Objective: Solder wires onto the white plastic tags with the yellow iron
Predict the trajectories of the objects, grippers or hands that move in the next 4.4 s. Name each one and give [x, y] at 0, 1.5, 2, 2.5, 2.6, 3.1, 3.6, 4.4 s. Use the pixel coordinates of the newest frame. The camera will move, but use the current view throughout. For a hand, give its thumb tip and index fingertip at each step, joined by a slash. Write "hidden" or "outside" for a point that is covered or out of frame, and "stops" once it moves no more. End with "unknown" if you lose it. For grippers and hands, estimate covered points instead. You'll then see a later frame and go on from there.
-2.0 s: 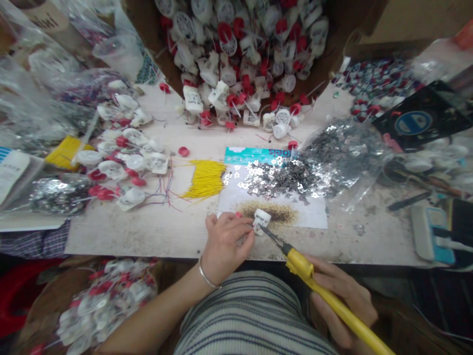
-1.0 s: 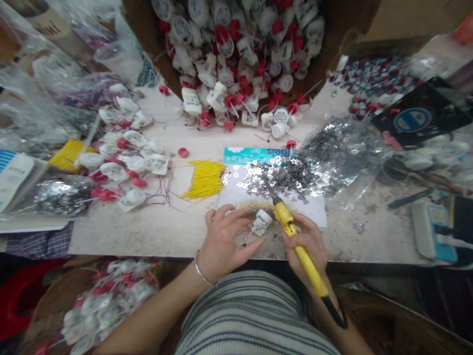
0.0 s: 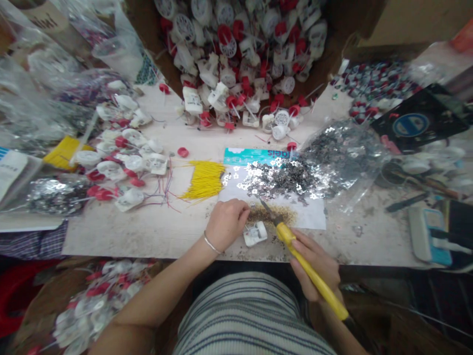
yellow soldering iron: [303, 259] [295, 217] [288, 224] [292, 211] [293, 212] [313, 249] [311, 273] [313, 276]
left hand: [248, 211]/[248, 214] [250, 211]/[248, 216] [217, 189]/[218, 187] [212, 181]/[216, 181] [219, 185]/[224, 184] [266, 208]/[265, 213] [269, 203]/[266, 210] [268, 204]/[265, 211]
right hand: [296, 260]/[293, 244] [287, 218]/[283, 210] [280, 221]/[276, 217] [287, 215]/[281, 205] [287, 216]/[280, 206] [300, 245]/[312, 234] [302, 266]/[303, 254] [305, 269]/[305, 255]

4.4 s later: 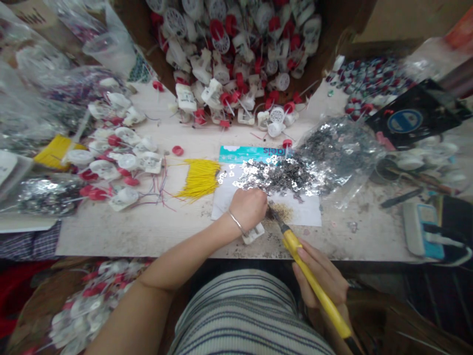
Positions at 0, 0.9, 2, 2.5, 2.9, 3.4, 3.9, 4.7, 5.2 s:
yellow soldering iron: [307, 272] [304, 247] [286, 227] [279, 225] [277, 233] [297, 267] [308, 297] [304, 268] [265, 240]
white plastic tag with red cap: [253, 234] [253, 234] [259, 220] [257, 216] [256, 221] [252, 219] [254, 216] [252, 219] [238, 232]
left hand: [263, 202]/[261, 209] [257, 208]/[256, 209] [244, 231]/[248, 229] [252, 229]/[254, 228] [251, 226]/[254, 227] [244, 229]/[247, 231] [244, 226]/[248, 230] [244, 226]/[247, 233] [240, 244]/[239, 219]
right hand: [300, 265]/[299, 252] [290, 239]/[292, 241] [269, 218]/[277, 223] [264, 218]/[271, 222] [262, 225]/[263, 232] [290, 262]/[289, 252] [302, 291]/[290, 274] [290, 265]/[289, 263] [250, 234]/[254, 239]

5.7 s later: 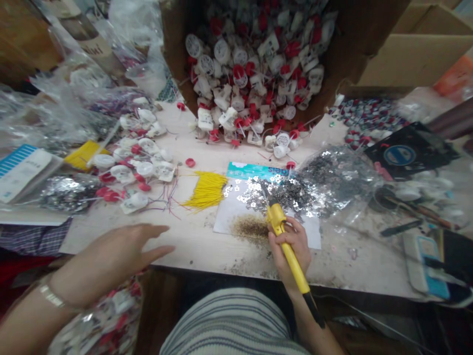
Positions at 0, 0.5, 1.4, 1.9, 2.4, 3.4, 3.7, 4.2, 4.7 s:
yellow soldering iron: [286, 247] [293, 259] [296, 248] [302, 250] [314, 258] [317, 264] [313, 262] stops
white plastic tag with red cap: [254, 138] [260, 126] [246, 155] [238, 146] [233, 154] [240, 121] [216, 91] [240, 143] [231, 121]
white plastic tag with red cap: hidden hidden [247, 174] [250, 154] [250, 154] [237, 140] [232, 136] hidden hidden
left hand: [186, 236]/[181, 222] [274, 137]/[278, 138] [250, 162]/[246, 157] [242, 148]/[239, 136] [270, 196]/[271, 182] [247, 126]/[246, 114] [219, 95]/[225, 89] [243, 153]/[245, 136] [233, 128]/[232, 115]
right hand: [272, 238]/[275, 243] [280, 249]/[281, 256] [279, 237]/[286, 250] [286, 235]/[291, 246] [298, 243]/[303, 255] [300, 249]/[306, 260] [296, 248]/[300, 258] stops

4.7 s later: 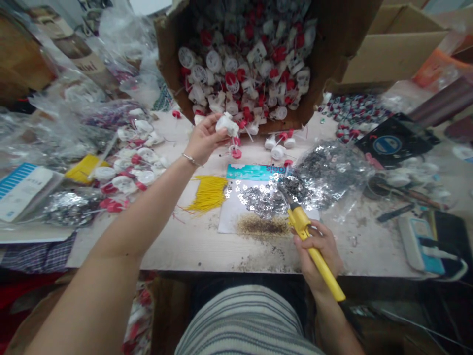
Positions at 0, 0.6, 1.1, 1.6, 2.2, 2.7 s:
yellow soldering iron: [313, 249] [312, 247] [299, 225] [281, 168] [265, 151] [266, 150]
white plastic tag with red cap: [227, 124] [244, 156] [239, 146] [244, 139] [247, 136] [252, 134]
left hand: [229, 131]/[227, 118] [238, 164]/[248, 149] [240, 149]/[242, 146] [243, 138]/[246, 140] [246, 134]/[247, 134] [252, 127]/[252, 129]
right hand: [296, 239]/[300, 247] [295, 236]/[300, 244] [284, 214]/[287, 222] [264, 164]/[271, 162] [258, 148]/[260, 143] [256, 148]/[261, 142]

